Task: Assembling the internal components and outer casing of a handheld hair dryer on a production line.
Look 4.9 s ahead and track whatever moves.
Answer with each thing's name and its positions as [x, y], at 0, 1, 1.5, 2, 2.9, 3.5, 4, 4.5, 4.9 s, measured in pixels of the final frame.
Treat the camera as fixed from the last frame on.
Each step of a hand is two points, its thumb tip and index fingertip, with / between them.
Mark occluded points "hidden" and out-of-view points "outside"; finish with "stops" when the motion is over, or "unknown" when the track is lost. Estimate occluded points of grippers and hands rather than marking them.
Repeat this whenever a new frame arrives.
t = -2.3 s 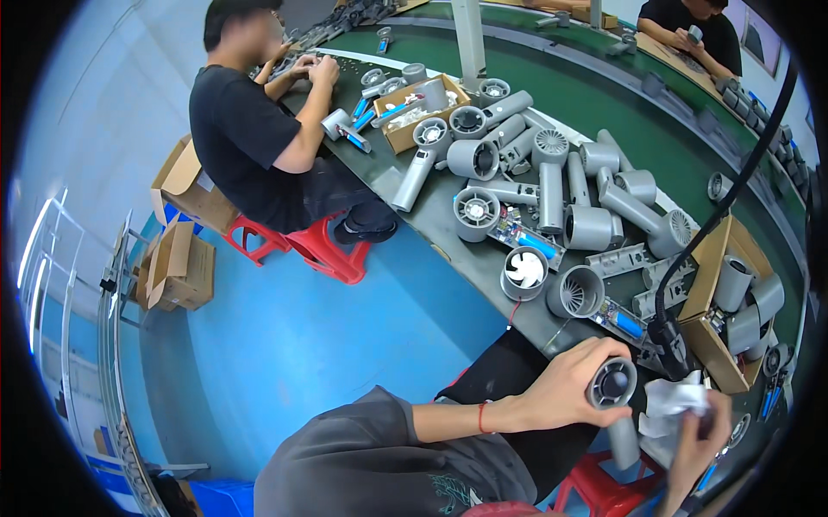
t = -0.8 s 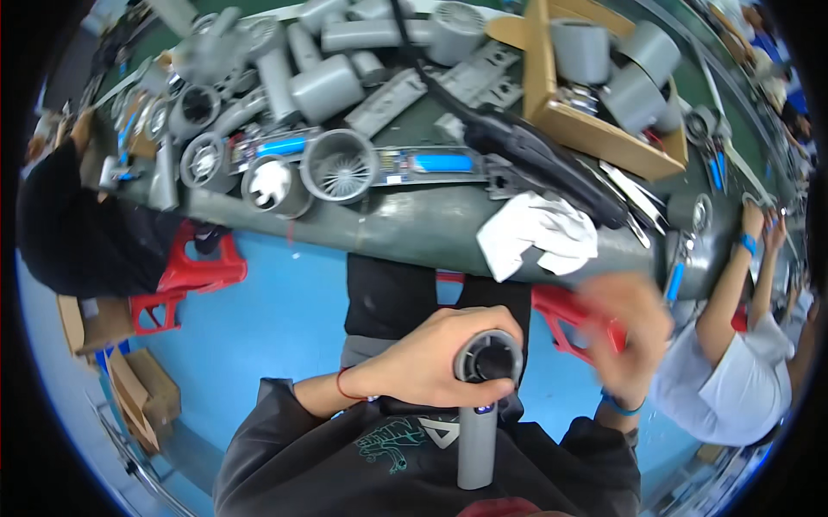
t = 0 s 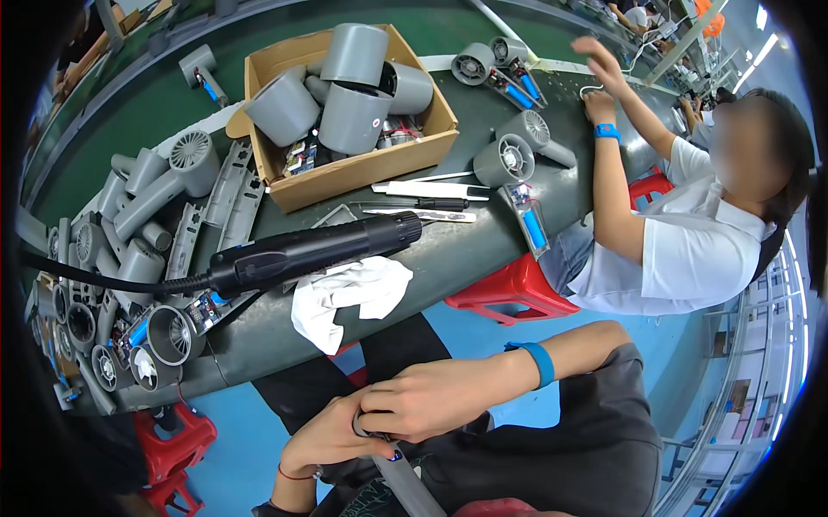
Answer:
gray handheld dryer body: [395, 463] [393, 462] [399, 459] [312, 428] [295, 376] [301, 383] [303, 376] [299, 383] [311, 391]
small black round cap: hidden [388, 424] [398, 418] [458, 236] [437, 213] hidden hidden hidden hidden
left hand: [399, 457]/[393, 406] [415, 459]/[406, 419] [420, 459]/[411, 425] [339, 462]/[294, 369] [318, 397]/[277, 321] [321, 394]/[286, 333] [320, 388]/[287, 327] [317, 398]/[278, 326] [345, 405]/[284, 346]
right hand: [408, 436]/[376, 421] [404, 441]/[376, 417] [408, 437]/[392, 413] [465, 276]/[460, 210] [423, 235]/[429, 193] [459, 16]/[453, 13] [552, 20]/[553, 13] [404, 360]/[381, 346] [346, 415]/[319, 365]

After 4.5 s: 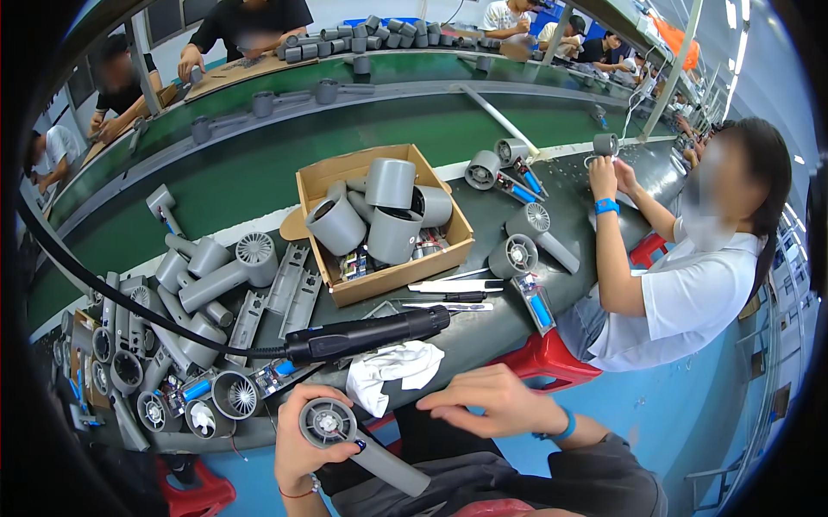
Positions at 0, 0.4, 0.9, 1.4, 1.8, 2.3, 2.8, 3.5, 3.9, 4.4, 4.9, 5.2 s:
gray handheld dryer body: [349, 439] [360, 445] [391, 423] [691, 380] [409, 405] [332, 439] [328, 413] [359, 385] stops
black corded electric screwdriver: [367, 335] [367, 335] [367, 335] [367, 335] [367, 335] [367, 335] [414, 225] [342, 369] [278, 403] [281, 407] [308, 404] [319, 406]
left hand: [366, 450]/[330, 395] [391, 454]/[340, 408] [410, 447]/[357, 373] [382, 448]/[337, 384] [391, 452]/[349, 395] [347, 457]/[311, 390] [341, 438]/[311, 391] [364, 420]/[337, 369] stops
right hand: [439, 417]/[421, 406] [390, 465]/[366, 426] [415, 399]/[382, 445] [631, 363]/[624, 366] [430, 421]/[398, 429] [397, 371]/[390, 347] [382, 265]/[386, 207] [422, 358]/[285, 242] [314, 422]/[221, 334] [349, 431]/[229, 389] [344, 439]/[297, 383] [350, 465]/[326, 390]

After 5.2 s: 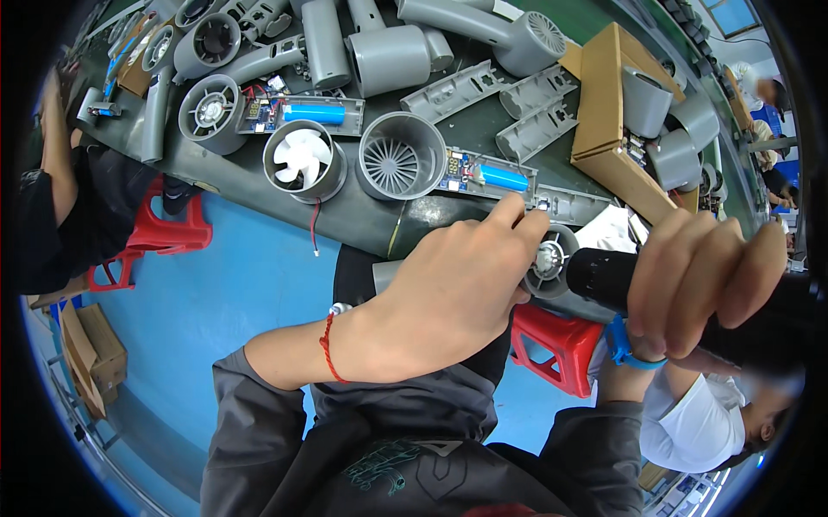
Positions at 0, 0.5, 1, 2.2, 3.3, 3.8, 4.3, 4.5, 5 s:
gray handheld dryer body: [549, 261] [545, 261] [547, 263] hidden hidden [496, 261] [498, 244] [500, 234] [519, 252]
black corded electric screwdriver: [699, 300] [706, 268] [711, 275] [726, 275] [720, 251] [640, 157] [606, 171] [569, 179] [595, 203]
right hand: [726, 398]/[732, 291] [793, 339]/[767, 213] [779, 343]/[731, 238] [751, 311]/[691, 222] [751, 290]/[671, 188] [626, 164]/[666, 124] [588, 234]/[637, 192] [565, 239]/[605, 193] [459, 400]/[512, 354]

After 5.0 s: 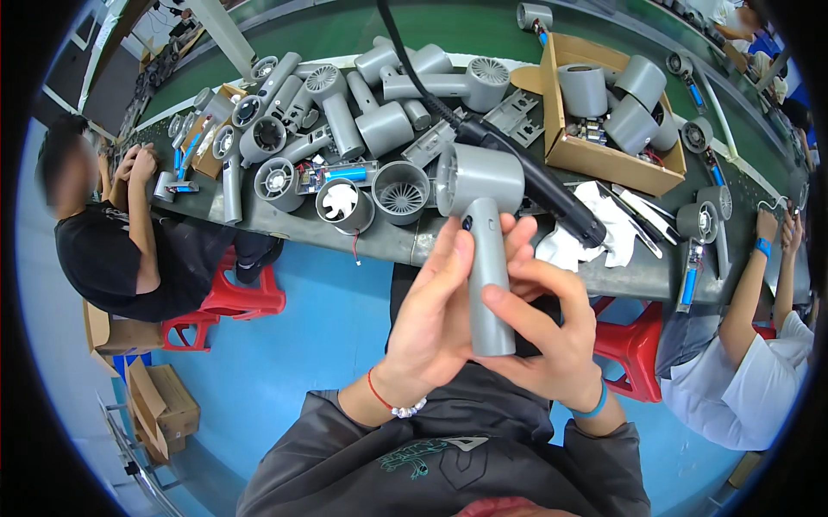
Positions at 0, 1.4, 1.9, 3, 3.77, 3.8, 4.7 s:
gray handheld dryer body: [484, 230] [470, 320] [471, 322] [472, 303] [497, 315] [496, 316] [472, 301]
black corded electric screwdriver: [537, 181] [654, 171] [581, 208] [620, 184] [625, 214] [622, 213] [637, 198]
left hand: [460, 234]/[496, 214] [497, 341]/[495, 324] [501, 341]/[493, 322] [501, 288]/[504, 244] [525, 338]/[523, 309] [527, 339]/[523, 312] [496, 310]/[508, 261]
right hand: [471, 365]/[488, 303] [750, 148]/[660, 74] [711, 177]/[616, 107] [721, 206]/[628, 124] [744, 194]/[689, 139] [738, 189]/[683, 139] [747, 216]/[661, 132]

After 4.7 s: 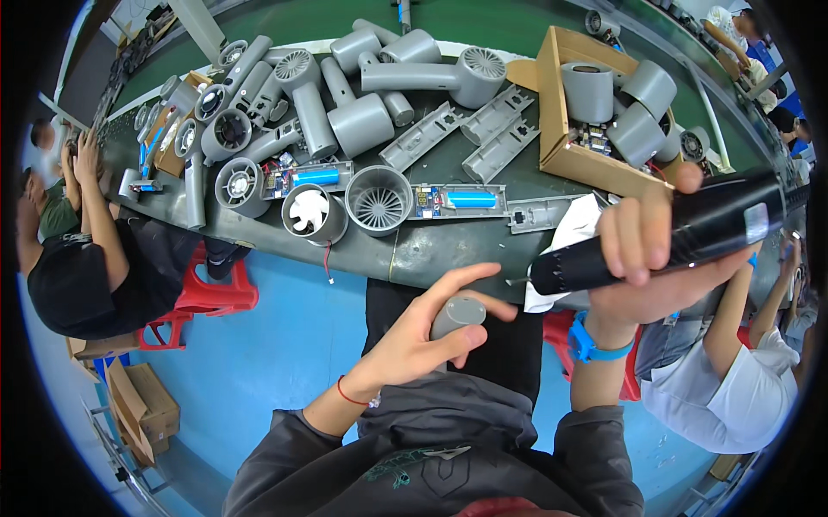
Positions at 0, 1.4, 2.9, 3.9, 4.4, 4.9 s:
gray handheld dryer body: [457, 321] [482, 358] [600, 288] [584, 304] [570, 319] [507, 359]
black corded electric screwdriver: [660, 235] [693, 191] [663, 240] [733, 247] [708, 327] [620, 330]
left hand: [484, 332]/[495, 275] [504, 379]/[524, 333] [617, 305]/[578, 267] [611, 315]/[572, 281] [597, 338]/[581, 248] [525, 387]/[529, 349]
right hand: [757, 252]/[686, 157] [761, 201]/[679, 133] [734, 236]/[705, 209] [798, 266]/[770, 208] [749, 362]/[715, 295] [600, 338]/[634, 305]

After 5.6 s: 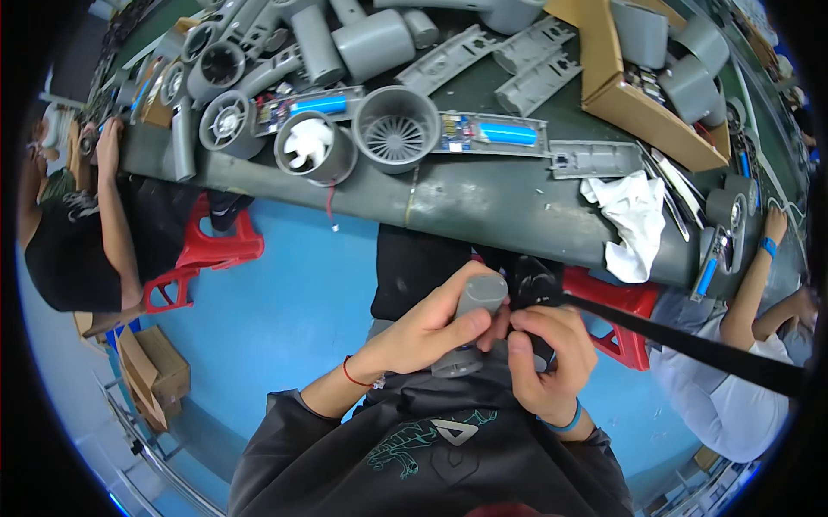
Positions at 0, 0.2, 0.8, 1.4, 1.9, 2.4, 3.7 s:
gray handheld dryer body: [471, 317] [458, 338] [540, 376] [535, 371] [512, 373] [513, 373] [594, 350]
gray handle cover half: hidden hidden [573, 354] [591, 345] [583, 372] [620, 208] [635, 218]
left hand: [490, 320]/[506, 297] [468, 329]/[496, 296] [549, 402]/[540, 371] [539, 360]/[552, 327] [498, 301]/[522, 344] [491, 304]/[509, 345] [607, 339]/[599, 302]
right hand: [512, 341]/[522, 320] [482, 344]/[495, 302] [570, 317]/[585, 318] [603, 319]/[618, 295] [602, 377]/[611, 335] [638, 200]/[642, 192] [603, 378]/[632, 317]

